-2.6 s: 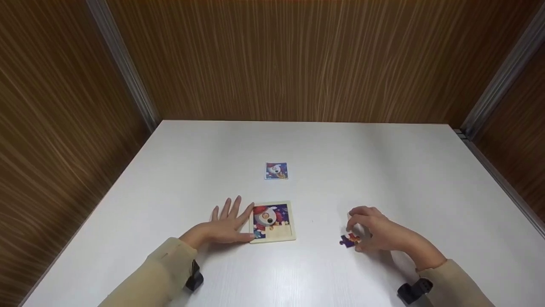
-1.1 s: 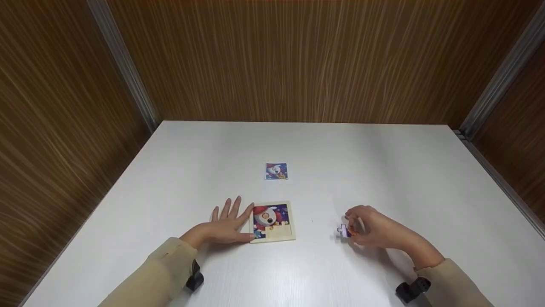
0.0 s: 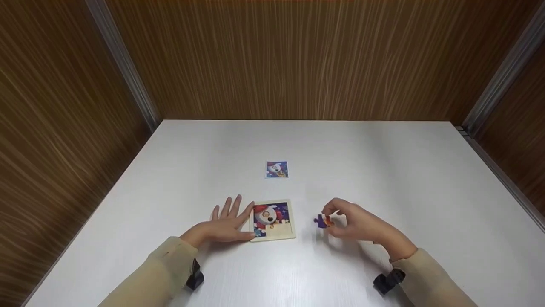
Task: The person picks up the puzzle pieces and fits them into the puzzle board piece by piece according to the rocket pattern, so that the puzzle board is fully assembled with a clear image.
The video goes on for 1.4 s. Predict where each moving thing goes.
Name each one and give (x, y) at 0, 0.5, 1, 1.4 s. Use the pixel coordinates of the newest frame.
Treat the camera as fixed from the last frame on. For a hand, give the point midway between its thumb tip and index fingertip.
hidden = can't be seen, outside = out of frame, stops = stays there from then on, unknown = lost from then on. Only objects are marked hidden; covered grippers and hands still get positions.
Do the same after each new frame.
purple and orange puzzle piece: (324, 221) (307, 220) (292, 217) hidden
right hand: (331, 222) (315, 221) (300, 217) unknown

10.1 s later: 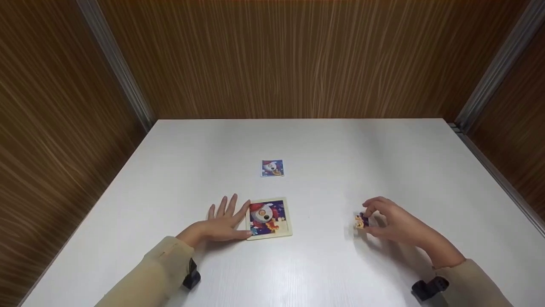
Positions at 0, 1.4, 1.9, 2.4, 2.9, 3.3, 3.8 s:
yellow and dark blue corner puzzle piece: (362, 222) (310, 218) (295, 219) (283, 220) (279, 227) (279, 226) hidden
right hand: (370, 224) (320, 218) (304, 219) (293, 219) (291, 225) (288, 224) unknown

